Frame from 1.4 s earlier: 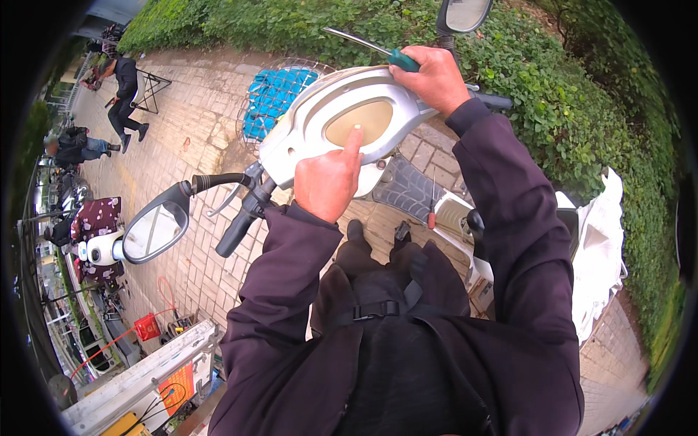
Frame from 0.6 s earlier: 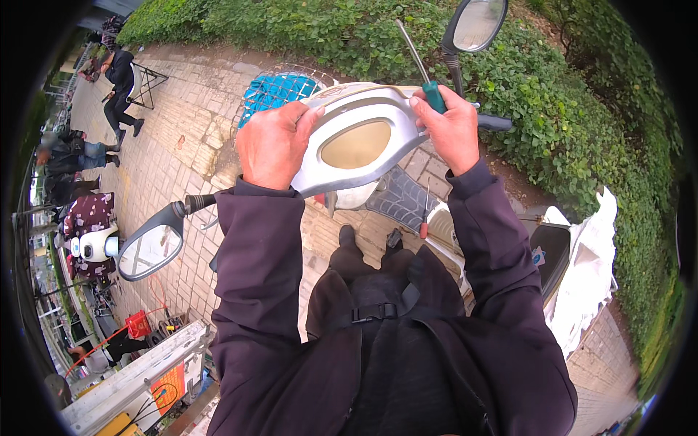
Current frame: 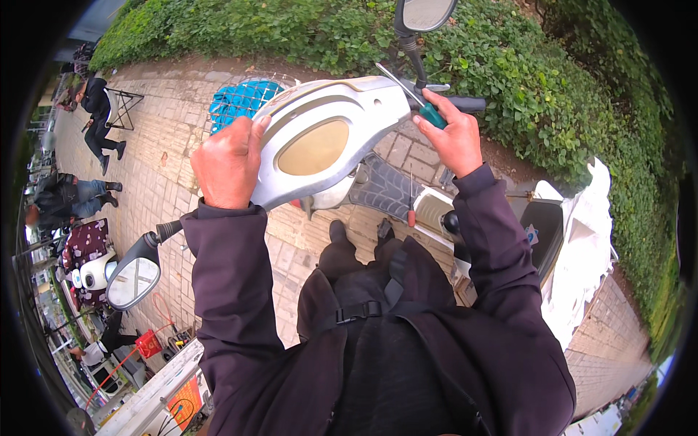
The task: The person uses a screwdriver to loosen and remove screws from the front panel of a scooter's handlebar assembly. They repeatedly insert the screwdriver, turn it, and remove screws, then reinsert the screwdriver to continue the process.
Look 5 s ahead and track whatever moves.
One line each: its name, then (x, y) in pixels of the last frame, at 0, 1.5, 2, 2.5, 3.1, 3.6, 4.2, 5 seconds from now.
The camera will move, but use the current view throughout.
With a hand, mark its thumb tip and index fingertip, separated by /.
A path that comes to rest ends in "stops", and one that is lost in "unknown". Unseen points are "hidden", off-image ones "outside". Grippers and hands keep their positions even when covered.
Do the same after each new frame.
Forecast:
green-handled screwdriver: (422, 107) (423, 116) (386, 247) (354, 288) (329, 257) (298, 223) (315, 212) (320, 213)
small metal screws: hidden hidden (324, 261) (295, 278) hidden hidden hidden hidden
left hand: (264, 121)/(246, 142) (259, 129)/(250, 137) (330, 245)/(349, 235) (287, 254)/(297, 269) (308, 230)/(317, 236) (295, 197)/(304, 206) (298, 186)/(313, 196) (304, 187)/(316, 200)
right hand: (416, 118)/(426, 93) (416, 133)/(421, 117) (392, 265)/(390, 248) (358, 304)/(358, 287) (334, 271)/(334, 256) (303, 241)/(304, 225) (325, 238)/(327, 229) (324, 233)/(315, 222)

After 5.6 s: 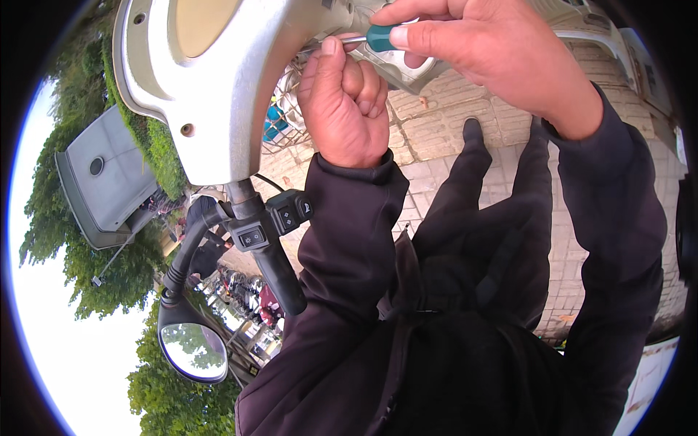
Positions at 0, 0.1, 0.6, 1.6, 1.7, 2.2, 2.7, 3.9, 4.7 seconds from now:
green-handled screwdriver: (371, 38) (372, 42) (390, 58) (369, 91) (366, 88) (358, 67) (341, 78) (355, 67) (398, 62)
left hand: (321, 44)/(356, 46) (322, 43)/(358, 45) (314, 57)/(352, 55) (306, 83)/(339, 81) (303, 79)/(338, 76) (295, 66)/(332, 63) (281, 71)/(318, 68) (292, 62)/(334, 59) (358, 53)/(384, 50)
right hand: (418, 46)/(381, 31) (411, 40)/(382, 30) (474, 78)/(455, 54) (415, 121)/(404, 82) (413, 116)/(403, 78) (407, 92)/(395, 60) (389, 92)/(386, 63) (408, 90)/(391, 51) (430, 84)/(426, 54)

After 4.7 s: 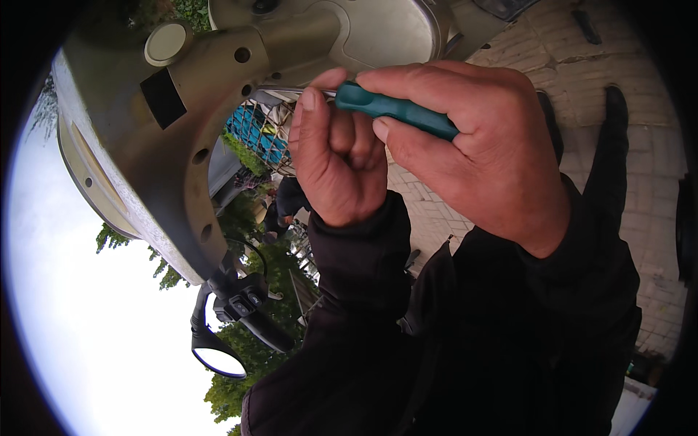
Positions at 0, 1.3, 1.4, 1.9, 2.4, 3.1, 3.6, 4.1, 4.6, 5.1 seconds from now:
green-handled screwdriver: (344, 96) (318, 89) (307, 86) (323, 84) (308, 93) (326, 111) (432, 139) (427, 134) (421, 145) (348, 130)
left hand: (301, 95)/(337, 72) (285, 88)/(321, 78) (283, 90)/(316, 77) (292, 79)/(325, 78) (279, 86)/(310, 80) (277, 99)/(315, 97) (372, 110)/(399, 113) (381, 110)/(393, 112) (284, 129)/(316, 101) (265, 114)/(295, 91)
right hand: (390, 125)/(366, 80) (346, 96)/(333, 76) (350, 103)/(314, 70) (351, 73)/(342, 96) (357, 117)/(334, 83) (378, 139)/(360, 109) (471, 153)/(447, 130) (468, 134)/(438, 124) (460, 176)/(443, 137) (401, 160)/(385, 116)

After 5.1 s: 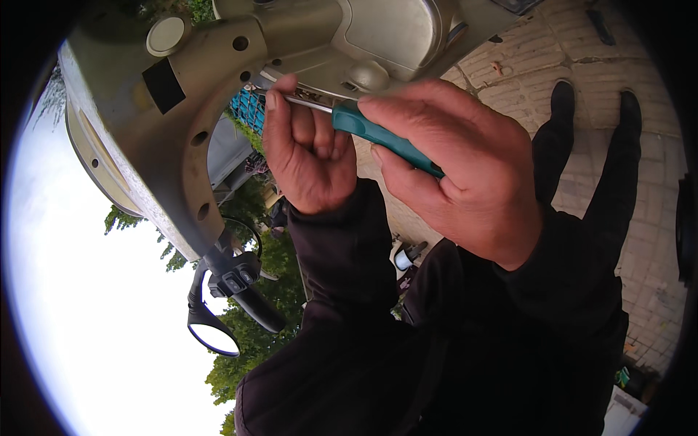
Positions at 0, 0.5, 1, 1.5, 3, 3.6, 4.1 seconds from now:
green-handled screwdriver: (339, 116) (311, 89) (290, 89) (283, 75) (316, 70) (303, 60) (306, 55)
left hand: (263, 99)/(291, 78) (263, 84)/(292, 66) (254, 84)/(285, 71) (259, 80)/(290, 80) (280, 65)/(307, 58) (277, 55)/(305, 47) (276, 49)/(304, 41)
right hand: (389, 145)/(370, 101) (359, 115)/(337, 77) (320, 106)/(304, 88) (301, 94)/(309, 89) (350, 93)/(363, 63) (290, 94)/(333, 45) (330, 71)/(366, 30)

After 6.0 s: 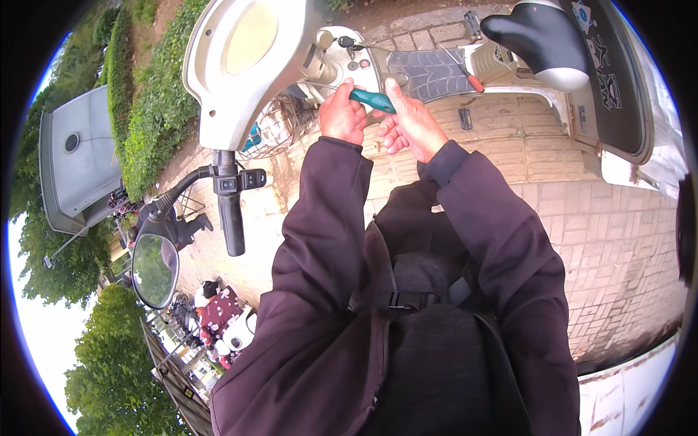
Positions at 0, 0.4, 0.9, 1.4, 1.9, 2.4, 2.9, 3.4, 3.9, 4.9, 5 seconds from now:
green-handled screwdriver: (356, 95) (355, 92) (345, 82) (331, 84) (335, 82) (335, 84) (340, 83) stops
left hand: (348, 80)/(358, 90) (349, 80)/(359, 87) (328, 72)/(347, 81) (321, 72)/(343, 81) (319, 72)/(333, 89) (317, 74)/(333, 86) (318, 72)/(335, 82) (320, 74)/(341, 82) (323, 76)/(343, 81) (321, 72)/(343, 76) (321, 71)/(342, 74)
right hand: (383, 94)/(381, 118) (374, 104)/(384, 98) (361, 80)/(374, 76) (350, 95)/(359, 86) (350, 85)/(361, 86) (354, 85)/(366, 83) (362, 89)/(373, 80) (361, 86)/(374, 76) (366, 87)/(378, 78) stops

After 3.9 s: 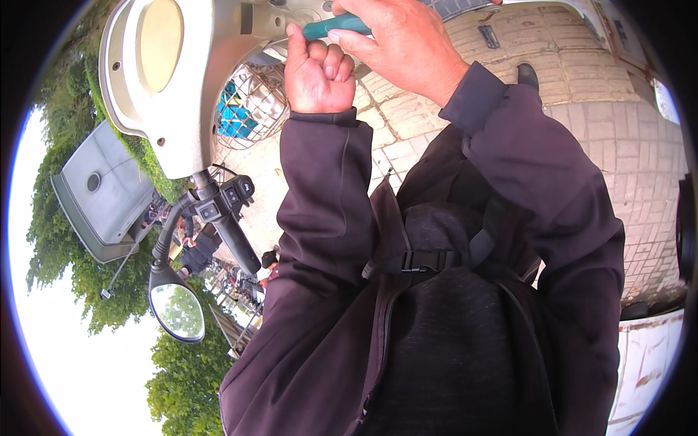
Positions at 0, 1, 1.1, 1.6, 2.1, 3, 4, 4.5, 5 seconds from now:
green-handled screwdriver: (310, 32) (308, 31) (308, 31) (305, 29) (304, 29) (306, 31) (319, 36) (331, 33) (319, 31)
left hand: (287, 31)/(315, 28) (283, 28)/(312, 22) (282, 27)/(311, 21) (279, 27)/(308, 30) (278, 27)/(306, 21) (288, 21)/(316, 19) (283, 38)/(303, 61) (288, 36)/(311, 68) (279, 35)/(304, 57)
right hand: (338, 26)/(353, 9) (333, 37)/(346, 6) (337, 31)/(351, 3) (335, 21)/(351, 9) (329, 21)/outside (333, 19)/(346, 5) (362, 45)/(367, 27) (367, 36)/(370, 46) (357, 32)/(380, 32)

